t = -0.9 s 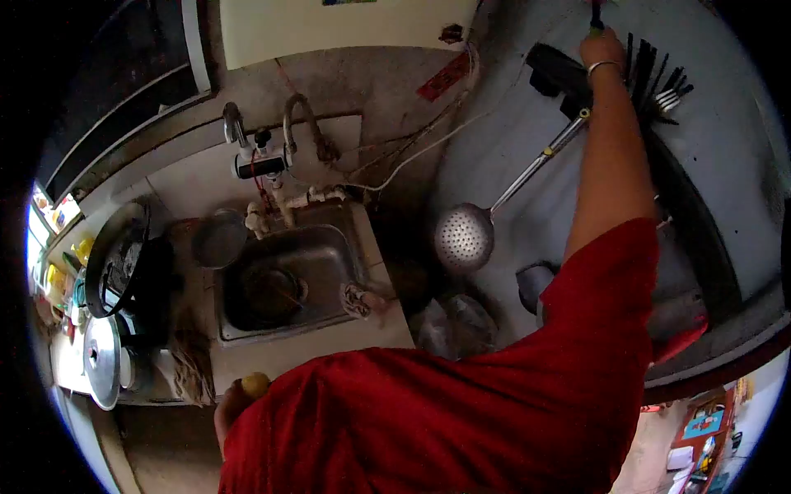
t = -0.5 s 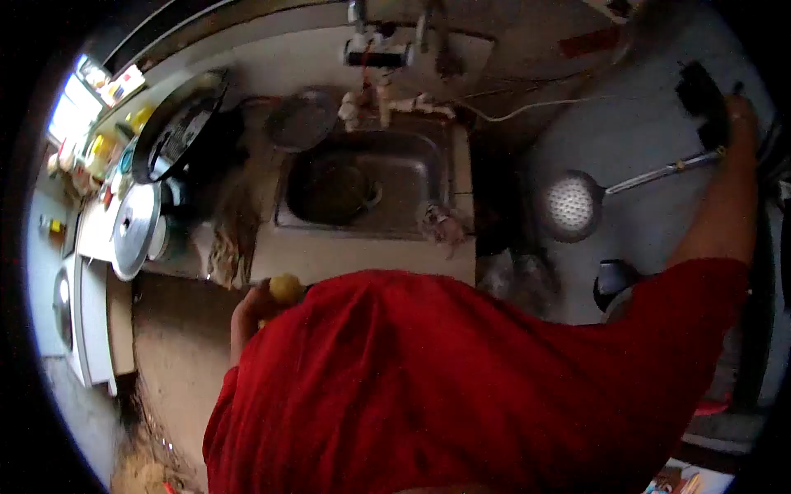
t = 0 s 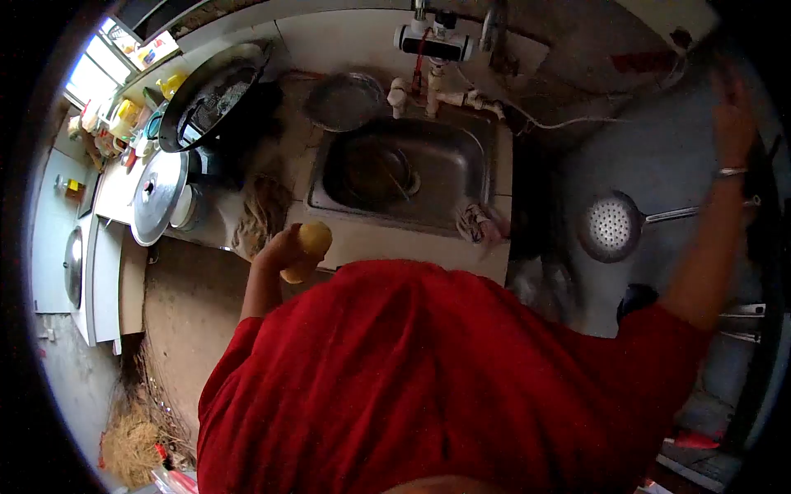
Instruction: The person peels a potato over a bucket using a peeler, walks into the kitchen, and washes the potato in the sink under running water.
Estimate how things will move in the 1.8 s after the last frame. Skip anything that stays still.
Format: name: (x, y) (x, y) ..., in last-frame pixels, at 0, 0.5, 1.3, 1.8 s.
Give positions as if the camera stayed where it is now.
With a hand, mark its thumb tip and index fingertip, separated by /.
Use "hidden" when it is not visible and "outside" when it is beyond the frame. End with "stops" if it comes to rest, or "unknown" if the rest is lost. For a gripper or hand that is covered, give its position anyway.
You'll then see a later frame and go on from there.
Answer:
peeled yellow potato: (311, 242) (337, 152) (320, 138) (325, 122)
left hand: (314, 260)/(301, 226) (337, 173)/(324, 140) (315, 160)/(312, 128) (325, 145)/(319, 110)
right hand: (721, 76)/(728, 65) (442, 52)/(459, 39) (462, 26)/(461, 34) (414, 11)/(411, 19)

